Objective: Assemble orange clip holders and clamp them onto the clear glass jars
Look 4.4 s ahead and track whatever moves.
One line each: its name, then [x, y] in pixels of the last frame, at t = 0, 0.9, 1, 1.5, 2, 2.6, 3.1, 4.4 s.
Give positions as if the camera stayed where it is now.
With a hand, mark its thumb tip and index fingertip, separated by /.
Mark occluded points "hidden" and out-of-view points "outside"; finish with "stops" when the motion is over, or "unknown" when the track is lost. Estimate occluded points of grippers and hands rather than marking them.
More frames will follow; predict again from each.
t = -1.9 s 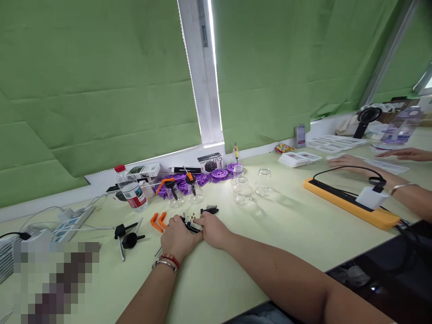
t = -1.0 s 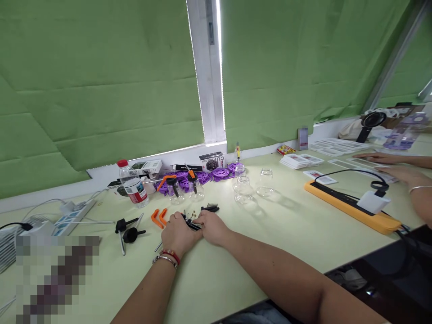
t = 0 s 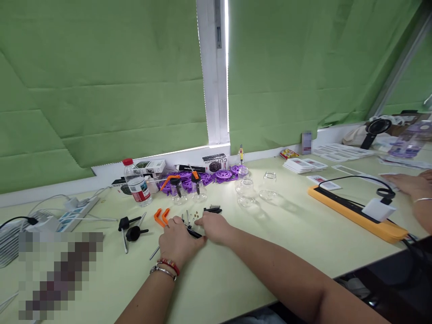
black plastic tube: [195, 234] [216, 224] [217, 222] [219, 215] [212, 214] [210, 217] [213, 212] hidden
left hand: [204, 235]/[182, 223] [194, 227]/[184, 229] [194, 227]/[185, 229] [195, 221]/[183, 226] [198, 210]/[207, 214] [202, 218]/[204, 217] [202, 222]/[203, 214] [213, 224]/[213, 221]
right hand: [208, 232]/[196, 226] [218, 230]/[217, 232] [220, 227]/[218, 229] [221, 222]/[218, 222] [215, 216]/[208, 216] [212, 218]/[207, 215] [218, 209]/[213, 209] [210, 225]/[204, 223]

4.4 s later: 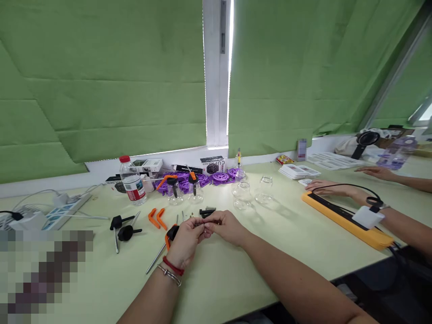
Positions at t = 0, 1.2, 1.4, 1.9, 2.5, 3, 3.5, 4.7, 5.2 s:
left hand: [209, 226]/[209, 222] [205, 228]/[205, 212] [204, 231]/[209, 215] [206, 228]/[203, 216] [192, 215]/[188, 210] [191, 216]/[189, 210] [190, 216]/[187, 210] [182, 215]/[179, 208] [184, 215]/[180, 209]
right hand: [206, 226]/[200, 224] [205, 225]/[206, 228] [206, 231]/[208, 234] [203, 228]/[210, 231] [205, 206]/[204, 209] [204, 207]/[204, 209] [208, 199]/[205, 202] [198, 210]/[196, 209] [202, 215]/[200, 214]

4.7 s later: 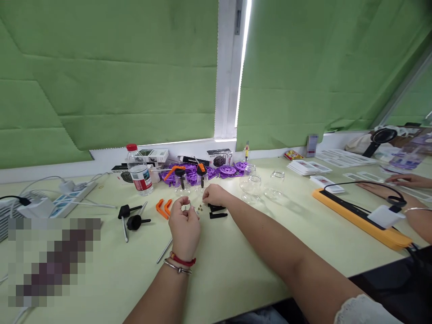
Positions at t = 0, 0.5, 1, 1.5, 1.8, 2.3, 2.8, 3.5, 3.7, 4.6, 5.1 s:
left hand: [193, 207]/[189, 199] [194, 207]/[190, 200] [195, 207]/[191, 200] [195, 206]/[192, 201] [196, 206]/[192, 201] [196, 207]/[192, 201] [196, 207]/[192, 200] [197, 207]/[194, 200] [216, 219]/[221, 215] [226, 228]/[220, 220] [227, 229]/[221, 219]
right hand: [206, 202]/[204, 201] [210, 208]/[207, 206] [209, 203]/[206, 203] [211, 204]/[208, 203] [212, 209]/[209, 207] [215, 211]/[210, 211] [210, 216]/[207, 213] [205, 211]/[204, 210] [213, 193]/[212, 193] [221, 201]/[217, 202] [220, 203]/[215, 204]

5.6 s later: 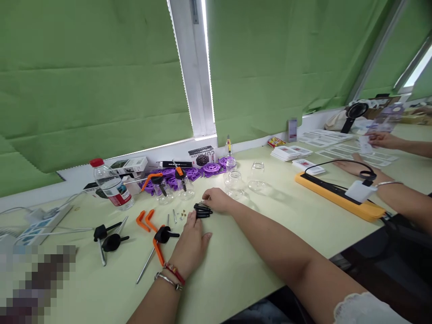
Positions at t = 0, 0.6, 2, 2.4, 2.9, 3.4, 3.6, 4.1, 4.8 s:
black cap with metal spout: [163, 234] [162, 236] [177, 240] [182, 267] [133, 228] [163, 238] [165, 232] [193, 204] [179, 234]
orange angled lever: [159, 251] [160, 261] [166, 271] [169, 266] [131, 251] [147, 252] [154, 252] [131, 227] [124, 235]
small metal pin: hidden hidden hidden [190, 244] [168, 227] stops
left hand: [210, 233]/[206, 223] [162, 247]/[157, 247] [184, 245]/[184, 238] [189, 275]/[195, 264] [136, 222]/[143, 224] unknown
right hand: [204, 202]/[203, 200] [186, 224]/[188, 225] [182, 239]/[191, 240] [182, 228]/[191, 233] [177, 225]/[174, 230] [169, 226]/[177, 229] [174, 227]/[179, 225] [189, 212]/[194, 201] [188, 234]/[185, 225]

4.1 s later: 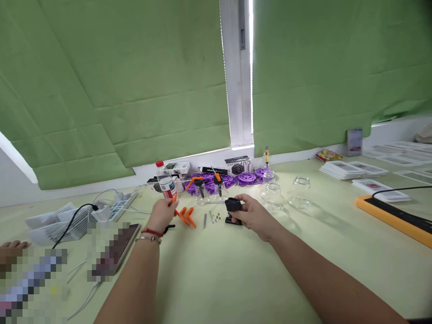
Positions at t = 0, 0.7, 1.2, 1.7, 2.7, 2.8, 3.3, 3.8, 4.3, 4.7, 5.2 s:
black cap with metal spout: [233, 205] [219, 228] [136, 237] [156, 226] [152, 231] stops
clear glass jar: [221, 193] [221, 193] [221, 193] [221, 193] [224, 191] [225, 189] [226, 210] [224, 223] [221, 222] [221, 226] [222, 232]
black pump head with orange lever: [217, 178] [217, 178] [217, 178] [217, 178] [218, 180] [218, 179] [202, 225] [203, 229] [199, 224] stops
left hand: [180, 202]/[179, 208] [203, 213]/[199, 217] [145, 241]/[147, 232] [159, 228]/[156, 220] [193, 213]/[187, 202] [199, 211]/[193, 203] [208, 210]/[207, 214] [204, 208]/[202, 223] [199, 207]/[199, 219] stops
right hand: [228, 212]/[231, 204] [224, 232]/[222, 223] [219, 235]/[213, 225] [272, 180]/[274, 172] [221, 195]/[224, 184] [223, 194]/[225, 181] [225, 214]/[230, 196] unknown

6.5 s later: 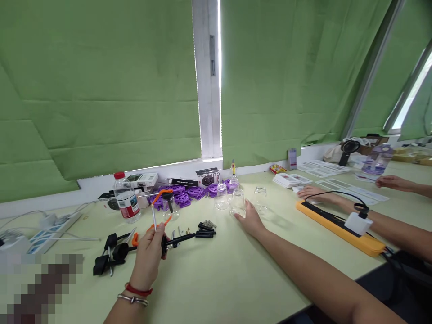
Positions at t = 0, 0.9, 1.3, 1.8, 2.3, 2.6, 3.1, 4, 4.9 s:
black pump head with orange lever: [164, 244] [181, 228] [179, 227] [184, 234] [187, 236] [189, 238] [191, 242] [192, 247] [187, 246]
left hand: [166, 224]/[168, 239] [182, 236]/[180, 222] [196, 250]/[177, 219] [196, 256]/[185, 225] [200, 258]/[186, 228] [201, 259]/[189, 235] [199, 259]/[189, 236] [202, 254]/[185, 242] [199, 249]/[180, 241]
right hand: [237, 213]/[245, 198] [195, 242]/[196, 250] [192, 244]/[187, 255] [190, 248]/[189, 261] [189, 249]/[191, 257] [188, 250]/[195, 258] [189, 254]/[197, 258] [205, 249]/[196, 251] [199, 250]/[188, 249]

